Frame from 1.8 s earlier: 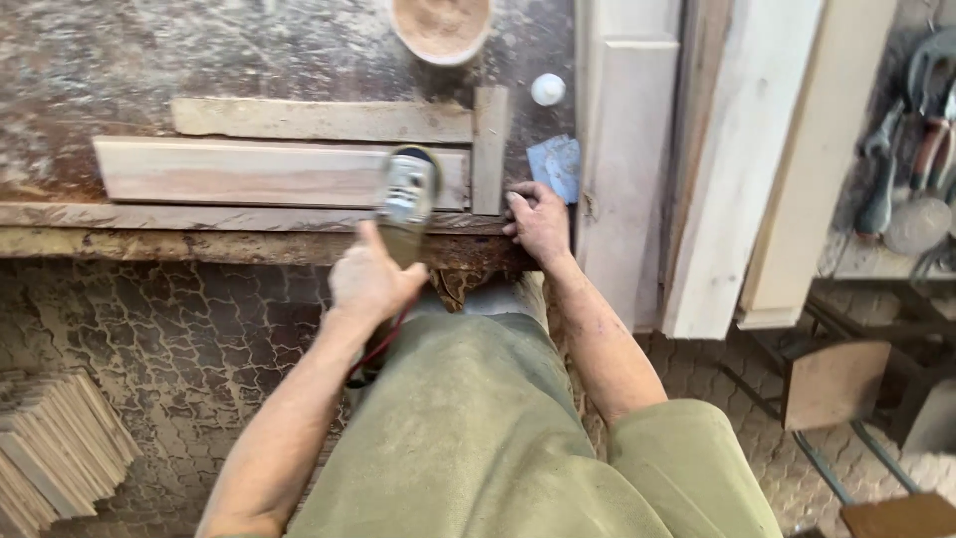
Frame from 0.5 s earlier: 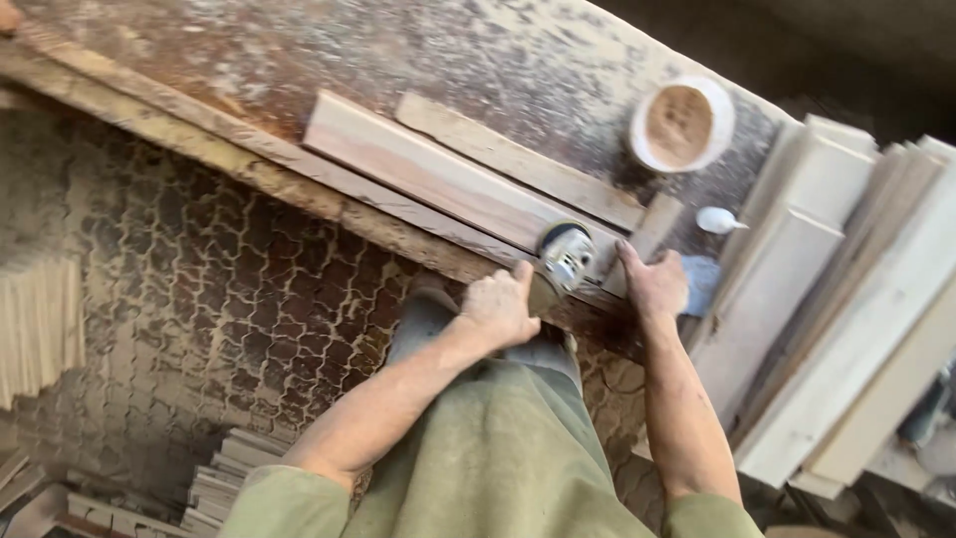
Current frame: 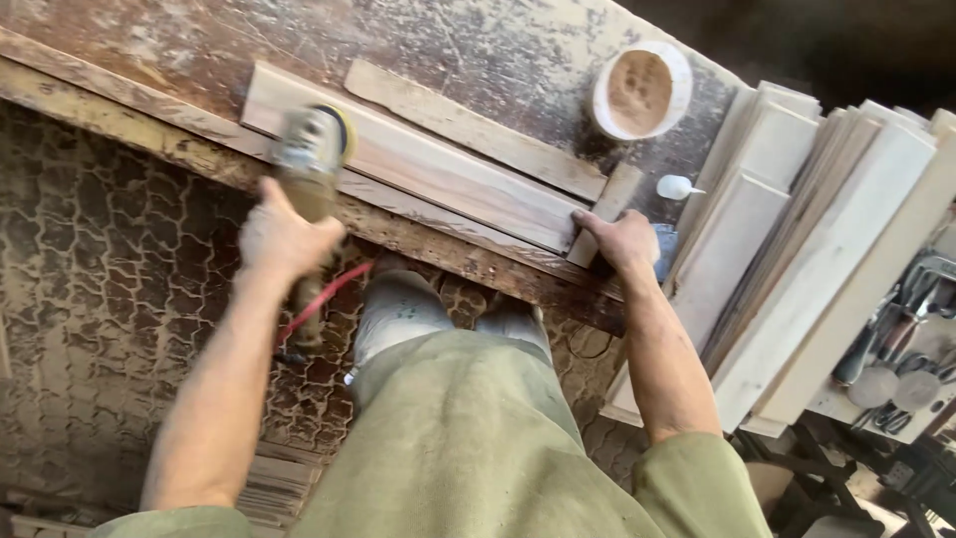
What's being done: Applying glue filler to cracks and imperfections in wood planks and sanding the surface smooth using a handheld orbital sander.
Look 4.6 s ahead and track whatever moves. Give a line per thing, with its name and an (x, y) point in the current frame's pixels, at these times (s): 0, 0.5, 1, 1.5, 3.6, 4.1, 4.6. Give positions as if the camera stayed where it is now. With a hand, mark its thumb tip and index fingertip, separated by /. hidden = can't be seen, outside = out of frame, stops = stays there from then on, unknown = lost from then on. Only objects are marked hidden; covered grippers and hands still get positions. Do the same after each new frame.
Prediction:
handheld sander with yellow-rimmed disc: (308, 194) (429, 257) (284, 208) (519, 292) hidden hidden (122, 300)
short wood plank with chipped edge: (720, 276) (720, 276) (720, 276) (720, 276) (720, 276) (719, 220) (685, 189)
left hand: (336, 230)/(285, 201) (428, 286)/(402, 247) (312, 241)/(259, 211) (511, 322)/(490, 275) unknown
right hand: (575, 218)/(609, 234) (571, 222)/(607, 238) (577, 217)/(611, 234) (577, 213)/(611, 226) (94, 134)/(108, 130) (633, 284)/(721, 289) (603, 293)/(702, 277)

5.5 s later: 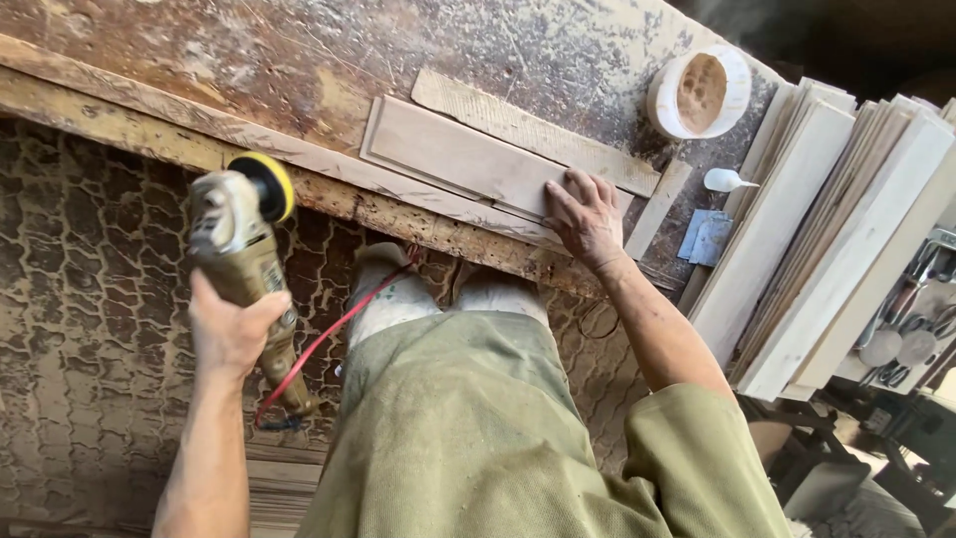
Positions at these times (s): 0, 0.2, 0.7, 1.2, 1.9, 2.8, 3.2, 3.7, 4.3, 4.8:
handheld sander with yellow-rimmed disc: (243, 269) (321, 222) (487, 234) (526, 242) (513, 281) (174, 270) (210, 151) (267, 68) (245, 118) (245, 118)
small white glue bottle: (723, 179) (723, 179) (723, 179) (723, 179) (723, 179) (723, 179) (723, 179) (723, 179) (702, 193) (484, 294)
left hand: (303, 296)/(246, 259) (358, 260)/(309, 221) (523, 266)/(480, 228) (544, 278)/(511, 238) (527, 308)/(494, 274) (226, 284)/(163, 244) (225, 173)/(239, 128) (288, 107)/(246, 74) (485, 255)/(474, 236) (502, 288)/(494, 266)
right hand: (546, 221)/(547, 185) (573, 235)/(579, 204) (623, 251)/(632, 232) (634, 236)/(646, 222) (621, 217)/(638, 205) (332, 361)/(326, 321) (301, 313)/(298, 246) (542, 270)/(548, 254) (703, 189)/(723, 178) (526, 302)/(510, 280)

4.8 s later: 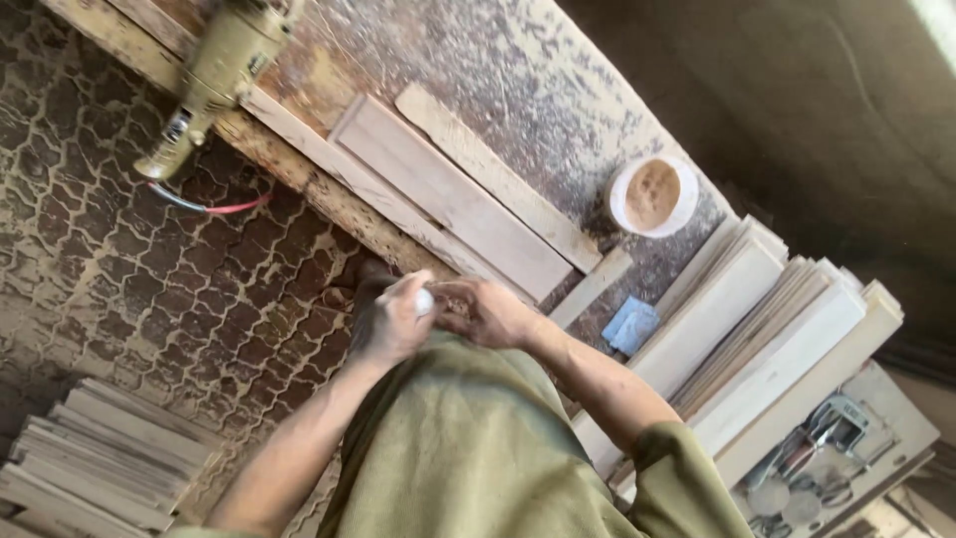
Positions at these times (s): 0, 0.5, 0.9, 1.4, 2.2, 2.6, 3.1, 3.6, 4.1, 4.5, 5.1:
short wood plank with chipped edge: (451, 199) (431, 193) (488, 62) (458, 119) (474, 104) (487, 112) stops
small white glue bottle: (420, 302) (264, 306) (228, 205) (325, 149) (442, 91) (445, 90) outside outside (443, 7) (444, 5) outside
left hand: (433, 302)/(432, 279) (292, 301)/(281, 290) (262, 211)/(250, 200) (357, 156)/(346, 136) (452, 103)/(446, 85) (464, 101)/(451, 85) outside (467, 6)/outside (463, 11)/outside (466, 10)/outside (470, 6)/outside
right hand: (435, 322)/(430, 296) (369, 97)/(333, 117) outside (542, 177)/(529, 178) (519, 139)/(545, 105) (644, 188)/(647, 191) (624, 207)/(630, 203) (544, 103)/(548, 102) (530, 118)/(533, 120) (548, 115)/(550, 110) (529, 102)/(546, 91)

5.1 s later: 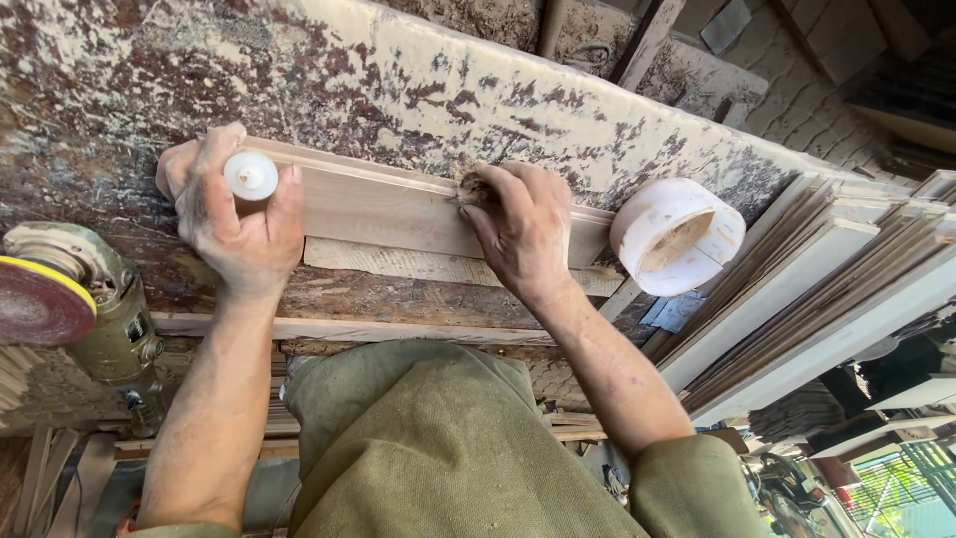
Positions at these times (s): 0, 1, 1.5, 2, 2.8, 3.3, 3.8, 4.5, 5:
small white glue bottle: (249, 178) (428, 233) (420, 232) (412, 239) (375, 207) (384, 207) (376, 210) (355, 198) (365, 208)
white plastic tub of wood filler powder: (678, 236) (678, 236) (678, 236) (678, 236) (678, 236) (692, 247) (758, 197) (742, 283) (719, 265)
left hand: (286, 162)/(219, 181) (443, 246)/(415, 241) (438, 245)/(405, 247) (430, 250)/(402, 247) (403, 220)/(380, 213) (406, 222)/(387, 210) (402, 216)/(379, 211) (395, 210)/(363, 201) (394, 216)/(366, 211)
right hand: (465, 204)/(483, 168) (450, 253)/(506, 189) (451, 252)/(507, 188) (480, 305)/(531, 257) (648, 248)/(660, 251) (597, 267)/(600, 263) (581, 208)/(591, 200) (651, 232)/(654, 233) (493, 180)/(490, 171)

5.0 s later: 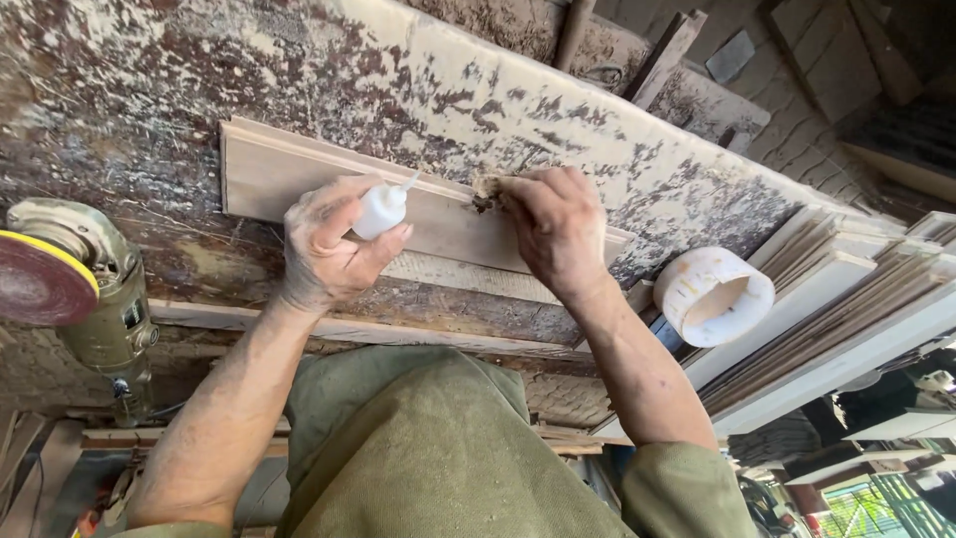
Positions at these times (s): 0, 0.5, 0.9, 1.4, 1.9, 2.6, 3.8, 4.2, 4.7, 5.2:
small white glue bottle: (379, 211) (379, 210) (388, 212) (403, 219) (421, 221) (420, 220) (397, 232) (430, 217) (432, 207) (442, 203)
left hand: (407, 221)/(380, 213) (406, 221)/(384, 209) (404, 222)/(389, 213) (417, 229)/(391, 222) (432, 233)/(406, 229) (433, 236)/(403, 234) (415, 243)/(393, 239) (444, 233)/(414, 224) (445, 221)/(416, 225) (459, 217)/(430, 219)
right hand: (506, 194)/(504, 185) (469, 221)/(466, 191) (481, 212)/(482, 192) (483, 202)/(479, 184) (510, 237)/(563, 195) (503, 235)/(556, 191) (483, 255)/(546, 209) (512, 261)/(578, 217) stops

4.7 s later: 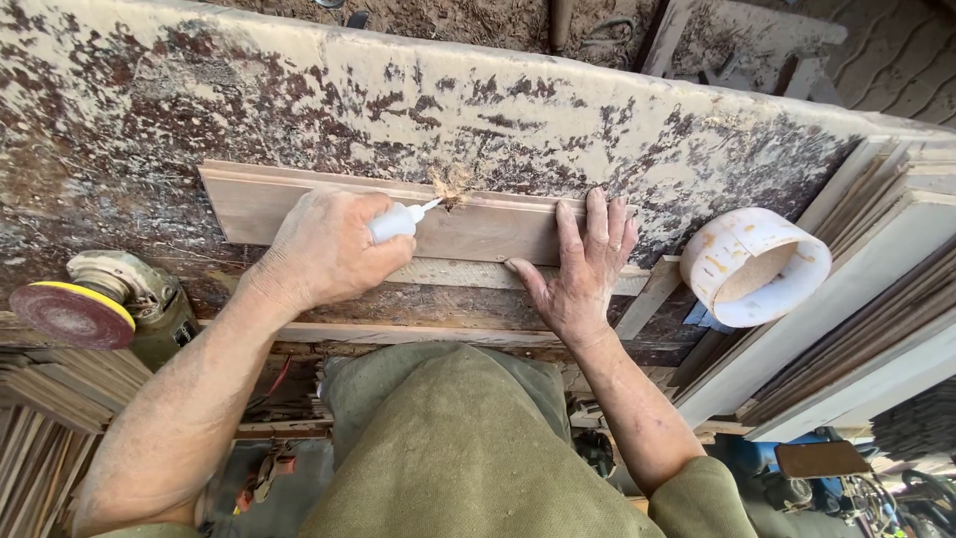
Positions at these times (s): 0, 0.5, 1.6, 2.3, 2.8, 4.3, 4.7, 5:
small white glue bottle: (393, 224) (399, 220) (399, 220) (385, 230) (370, 246) (370, 241) (392, 245) (414, 245)
left hand: (406, 237)/(383, 244) (415, 232)/(393, 237) (407, 236)/(386, 247) (398, 248)/(374, 265) (393, 263)/(367, 274) (394, 256)/(367, 265) (408, 256)/(386, 262) (433, 256)/(400, 260)
right hand: (504, 258)/(559, 201) (506, 262)/(558, 204) (507, 262)/(560, 204) (729, 274)/(737, 263) (673, 277)/(678, 275) (456, 238)/(457, 199) (455, 247)/(470, 194) (481, 253)/(518, 194)

